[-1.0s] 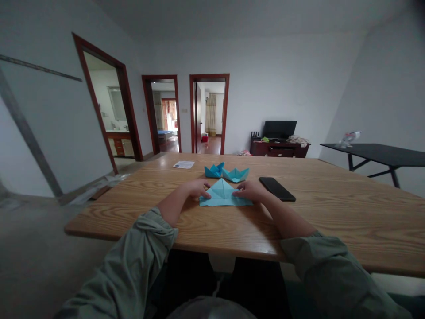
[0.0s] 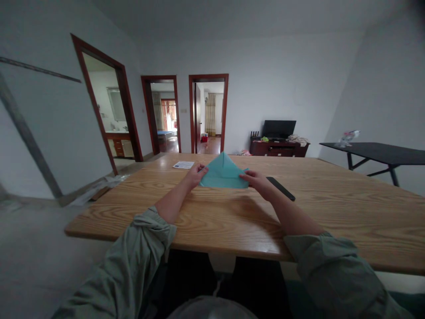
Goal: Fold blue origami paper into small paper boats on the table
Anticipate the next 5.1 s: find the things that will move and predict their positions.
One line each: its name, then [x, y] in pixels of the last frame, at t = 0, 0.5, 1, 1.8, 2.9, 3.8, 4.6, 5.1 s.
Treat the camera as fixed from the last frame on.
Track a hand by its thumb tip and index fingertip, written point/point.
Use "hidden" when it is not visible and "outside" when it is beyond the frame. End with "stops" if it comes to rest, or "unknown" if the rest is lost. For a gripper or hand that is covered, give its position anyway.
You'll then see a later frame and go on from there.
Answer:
light blue folded paper: [224, 174] [234, 162] [225, 165] [227, 175] [225, 188] stops
left hand: [209, 167]/[206, 169] [220, 171]/[214, 174] [219, 174]/[214, 169] [210, 173]/[207, 174] [215, 192]/[211, 196] [215, 192]/[218, 189] [211, 191]/[208, 192] [211, 191]/[210, 188]
right hand: [241, 173]/[239, 176] [221, 178]/[220, 174] [228, 182]/[229, 185] [245, 182]/[244, 182] [238, 194]/[237, 195] [240, 192]/[240, 190] [241, 191]/[244, 189] [239, 194]/[242, 190]

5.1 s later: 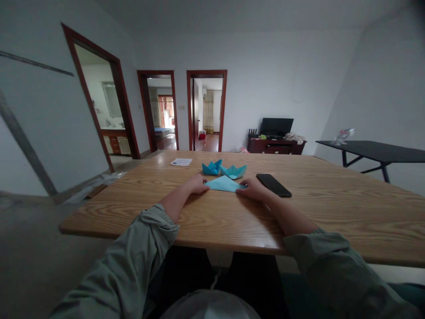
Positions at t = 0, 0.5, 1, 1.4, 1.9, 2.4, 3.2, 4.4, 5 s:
light blue folded paper: [224, 183] [224, 180] [227, 163] [227, 161] [228, 159] [229, 158] [228, 158] [229, 159] [230, 162]
left hand: [209, 188]/[208, 185] [208, 187]/[210, 179] [208, 166]/[200, 160] [207, 163]/[201, 163] [208, 164]/[207, 162] [205, 161]/[199, 159] [205, 161]/[204, 160] [209, 166]/[206, 164] [212, 168]/[210, 170]
right hand: [237, 191]/[239, 187] [239, 189]/[237, 184] [242, 172]/[248, 167] [246, 168]/[254, 169] [249, 165]/[251, 164] stops

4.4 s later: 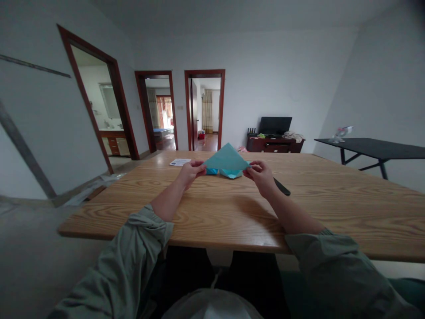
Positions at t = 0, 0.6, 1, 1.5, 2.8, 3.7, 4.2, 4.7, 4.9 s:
light blue folded paper: [227, 159] [228, 161] [228, 161] [227, 160] [226, 163] [225, 169] [226, 171] [225, 175] [223, 174]
left hand: [208, 166]/[205, 163] [210, 168]/[208, 170] [211, 168]/[208, 171] [210, 167]/[208, 170] [209, 167]/[208, 170] [210, 174]/[206, 179] [210, 176]/[209, 177] [210, 180]/[206, 183] [208, 181]/[204, 183]
right hand: [246, 167]/[251, 165] [247, 167]/[252, 164] [248, 165]/[251, 165] [247, 167]/[248, 162] [243, 170]/[244, 168] [241, 174]/[242, 178] [240, 177]/[240, 180] [238, 180]/[242, 185] [239, 181]/[240, 184]

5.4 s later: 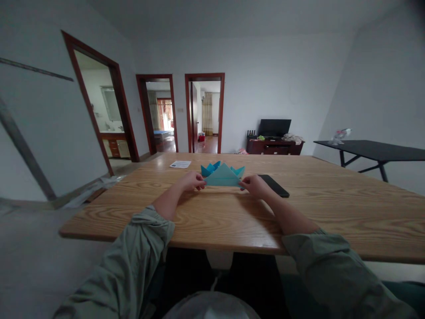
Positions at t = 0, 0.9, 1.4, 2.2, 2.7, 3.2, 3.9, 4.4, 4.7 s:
right hand: [239, 183]/[242, 189] [237, 181]/[238, 181] [240, 181]/[244, 180] [240, 186]/[240, 184] [237, 191]/[236, 185] [241, 192]/[239, 188] [242, 190]/[243, 186] [242, 191]/[243, 189] [243, 191]/[241, 191]

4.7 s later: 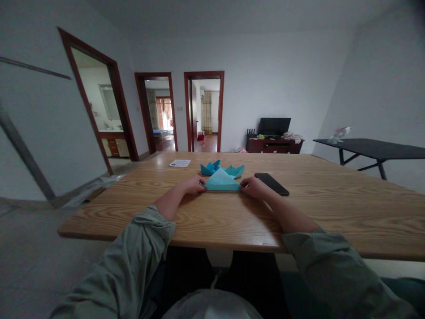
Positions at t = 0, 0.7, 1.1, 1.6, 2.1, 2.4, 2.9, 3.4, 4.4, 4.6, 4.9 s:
light blue folded paper: [221, 181] [221, 180] [221, 175] [223, 170] [223, 169] [222, 169] [223, 181] [222, 182] [223, 171] [221, 169] [223, 166]
left hand: [206, 190]/[206, 190] [206, 187]/[207, 187] [205, 181]/[207, 179] [207, 177]/[204, 173] [206, 171]/[206, 172] [206, 170]/[205, 170] [214, 185]/[213, 181] [218, 183]/[215, 184] [228, 174]/[230, 172] [225, 171]/[226, 171] [230, 174]/[231, 171]
right hand: [242, 190]/[240, 190] [240, 189]/[240, 191] [236, 186]/[237, 188] [238, 180]/[237, 183] [239, 178]/[238, 179] [239, 177]/[239, 174] [233, 188]/[232, 189] [231, 182]/[231, 184] [227, 177]/[234, 161] [226, 177]/[230, 162] [225, 178]/[224, 165]

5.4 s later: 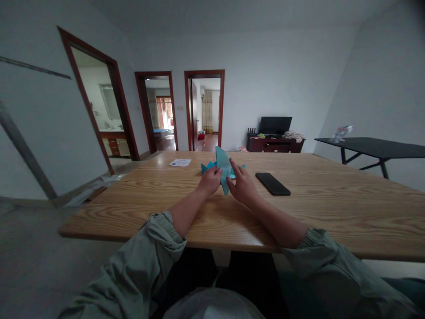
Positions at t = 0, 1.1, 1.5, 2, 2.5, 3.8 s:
light blue folded paper: [224, 167] [225, 171] [227, 176] [226, 179] [226, 178] [223, 184]
right hand: [227, 177]/[231, 159] [225, 182]/[224, 166] [227, 179]/[223, 170] [226, 183]/[224, 177] [226, 178]/[229, 179] [235, 182]/[225, 175]

